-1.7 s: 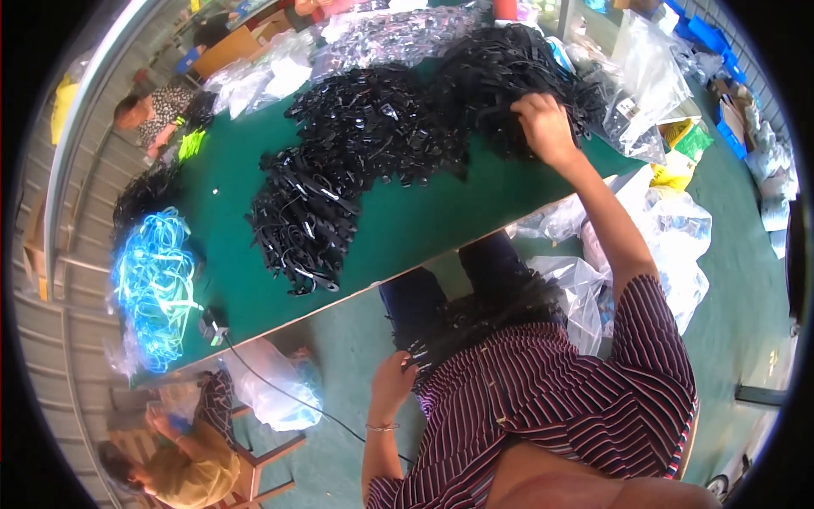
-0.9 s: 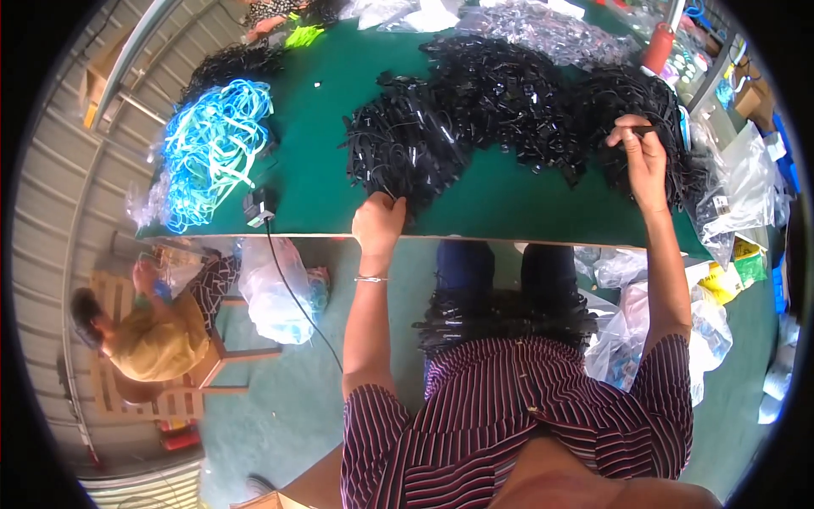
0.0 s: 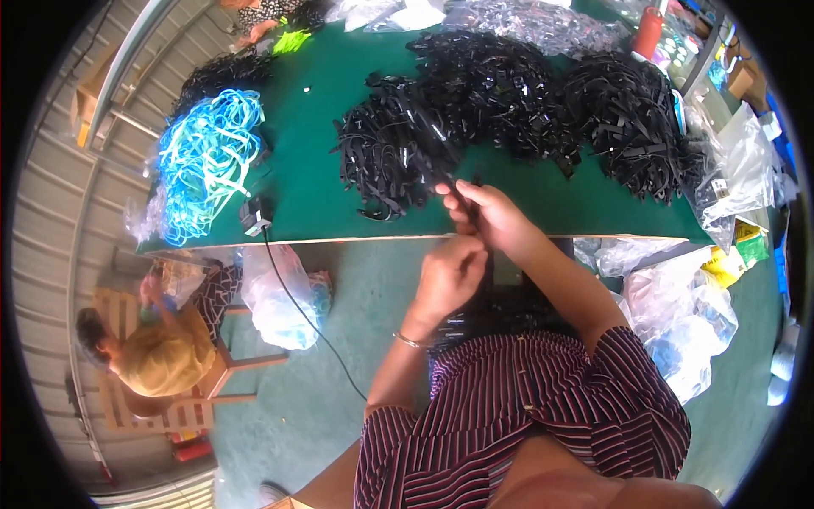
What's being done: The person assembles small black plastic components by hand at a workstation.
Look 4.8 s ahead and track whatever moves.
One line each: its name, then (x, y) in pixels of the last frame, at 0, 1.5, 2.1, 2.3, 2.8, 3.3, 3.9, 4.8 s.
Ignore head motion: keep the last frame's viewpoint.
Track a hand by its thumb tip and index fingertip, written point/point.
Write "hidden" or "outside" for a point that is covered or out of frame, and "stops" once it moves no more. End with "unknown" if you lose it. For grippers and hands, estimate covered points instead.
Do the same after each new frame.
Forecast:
black plastic strap: (472, 204) (556, 228) (522, 246) (520, 249) (502, 272) (498, 270) (520, 267) (510, 278)
left hand: (477, 249)/(476, 246) (497, 218)/(490, 212) (491, 251)/(497, 253) (488, 254)/(496, 260) (456, 254)/(482, 270) (479, 262)/(490, 271) (491, 278)/(498, 272) (477, 280)/(477, 285)
right hand: (461, 180)/(439, 191) (543, 217)/(530, 210) (510, 253)/(505, 238) (511, 254)/(511, 238) (506, 274)/(506, 257) (502, 273)/(503, 253) (525, 260)/(511, 268) (496, 288)/(492, 277)

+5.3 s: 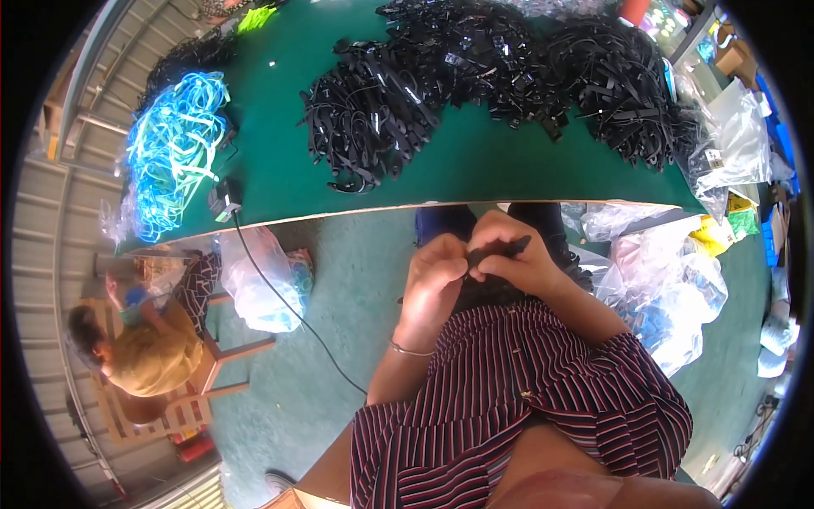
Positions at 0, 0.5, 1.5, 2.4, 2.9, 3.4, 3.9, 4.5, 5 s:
black plastic strap: (496, 251) (507, 264) (499, 278) (501, 242) (499, 241) (484, 246) (472, 253) stops
left hand: (460, 259)/(462, 262) (474, 256)/(480, 254) (474, 278)/(486, 280) (460, 249)/(475, 251) (454, 245)/(469, 242) (410, 233)/(435, 234) (455, 247)/(463, 246) (449, 258)/(465, 280) (449, 257)/(470, 279)
right hand: (481, 264)/(475, 252) (488, 254)/(476, 240) (509, 271)/(518, 285) (487, 258)/(484, 235) (487, 255)/(484, 231) (476, 245)/(471, 226) (490, 254)/(488, 244) (487, 245)/(478, 249) (487, 242)/(479, 250)

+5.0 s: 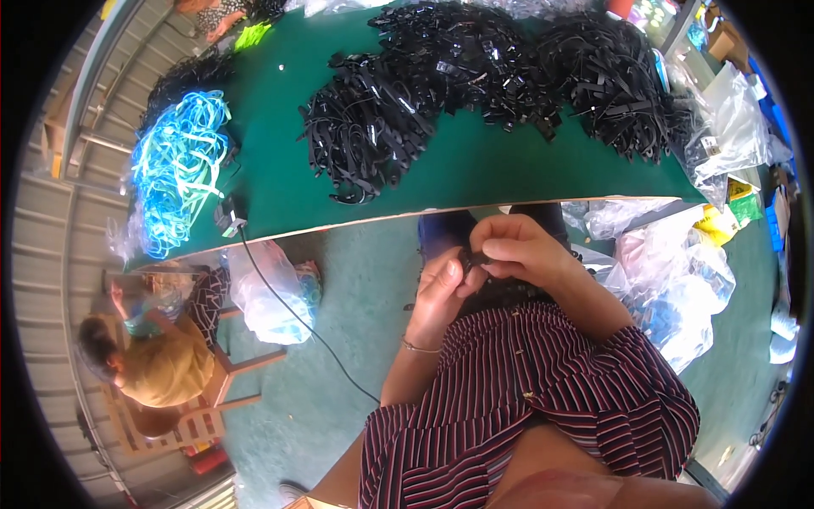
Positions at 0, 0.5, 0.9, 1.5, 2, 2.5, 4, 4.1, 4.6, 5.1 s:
black plastic strap: (476, 258) (475, 255) (465, 260) (464, 261) (464, 253) (484, 256) hidden hidden (515, 288) (517, 261)
left hand: (448, 261)/(470, 282) (452, 254)/(468, 266) (435, 253)/(458, 251) (438, 255)/(462, 250) (464, 258)/(459, 255) (467, 256)/(471, 249) (505, 275)/(500, 268) (506, 282)/(503, 280) (499, 284)/(504, 288) (496, 267)/(501, 273)
right hand: (485, 245)/(478, 253) (487, 244)/(480, 249) (478, 248)/(470, 251) (474, 255)/(468, 254) (480, 255)/(483, 258) (486, 263)/(484, 254) (512, 263)/(521, 272) (512, 270)/(519, 285) (523, 282)/(529, 287) (508, 279)/(508, 255)

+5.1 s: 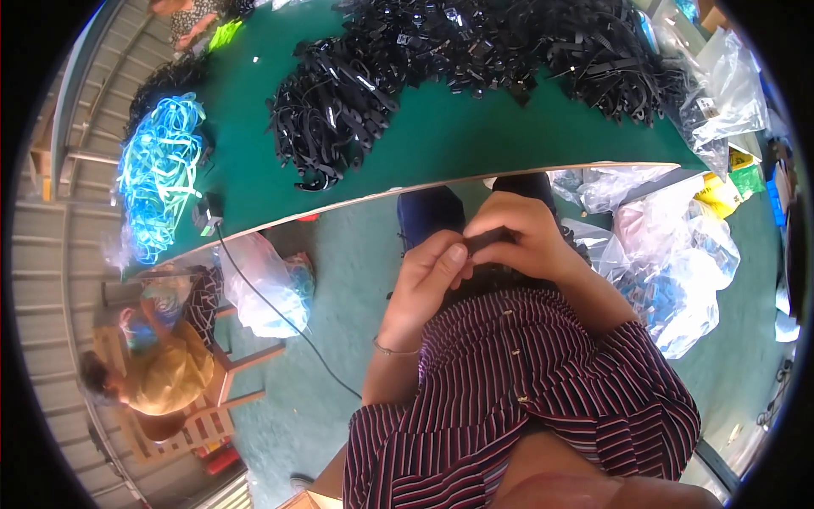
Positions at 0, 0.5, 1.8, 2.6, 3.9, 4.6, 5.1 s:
black plastic strap: hidden hidden (593, 69) (490, 108) (463, 119) (521, 100) (515, 132)
black strap with metal buckle: hidden hidden hidden hidden (469, 142) (500, 97) (494, 126)
left hand: (463, 247)/(471, 254) (448, 246)/(470, 252) (402, 256)/(396, 243) (360, 72)/(340, 76) (464, 165)/(468, 158) (419, 86)/(409, 82) (437, 109)/(427, 102)
right hand: (478, 260)/(474, 233) (480, 258)/(475, 232) (607, 75)/(604, 60) (476, 113)/(470, 103) (454, 99)/(435, 105) (513, 109)/(492, 107) (505, 138)/(483, 135)

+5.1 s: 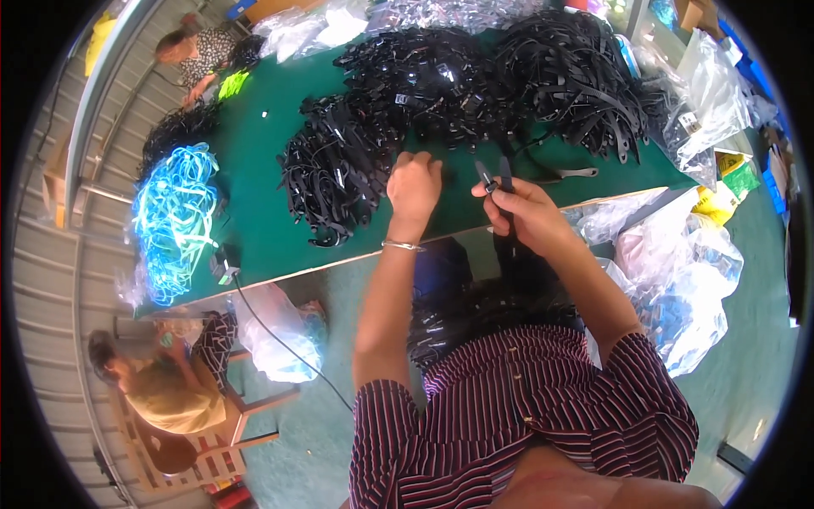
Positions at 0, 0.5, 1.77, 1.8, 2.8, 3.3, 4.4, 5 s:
black plastic strap: (506, 185) (509, 199) (494, 226) (494, 227) (496, 242) (500, 243) (499, 233) (505, 236)
left hand: (436, 164)/(427, 158) (442, 183)/(443, 173) (463, 234)/(475, 235) (464, 236)/(474, 236) (457, 237)/(469, 244) (473, 249)/(469, 253) (493, 249)/(487, 242) (475, 241)/(493, 253)
right hand: (498, 191)/(477, 190) (499, 200)/(481, 196) (495, 242)/(493, 244) (492, 242)/(492, 238) (484, 256)/(485, 238) (486, 256)/(482, 237) (494, 241)/(504, 248) (514, 230)/(527, 244)

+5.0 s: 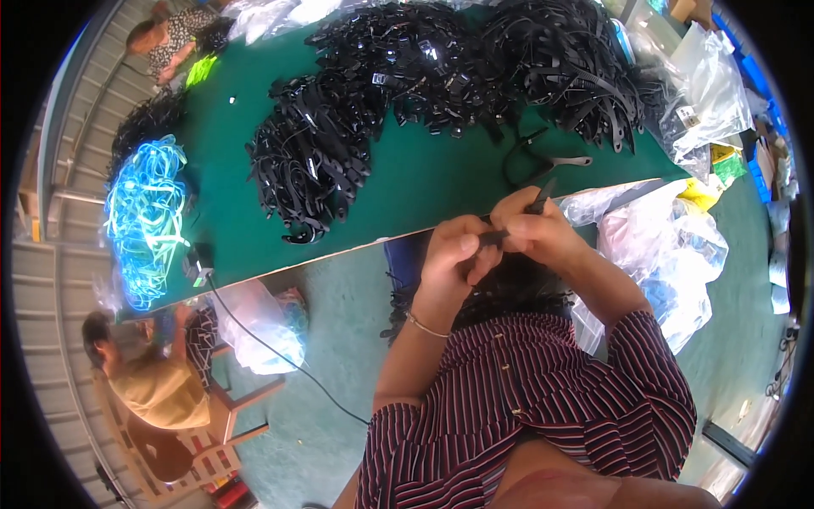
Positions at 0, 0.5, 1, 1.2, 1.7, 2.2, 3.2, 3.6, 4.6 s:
black plastic strap: (499, 234) (494, 219) (495, 221) (501, 222) (501, 218) (457, 223) (448, 234) (444, 236) (461, 247)
left hand: (467, 240)/(485, 250) (460, 234)/(475, 243) (458, 236)/(475, 246) (454, 244)/(479, 249) (453, 238)/(469, 233) (391, 225)/(406, 216) (419, 239)/(453, 250) (418, 236)/(451, 260) (436, 242)/(467, 263)
right hand: (509, 228)/(521, 242) (477, 243)/(472, 220) (474, 245)/(469, 223) (481, 249)/(474, 225) (482, 243)/(475, 219) (464, 232)/(458, 206) (471, 235)/(463, 223) (476, 236)/(469, 224) (477, 237)/(469, 225)

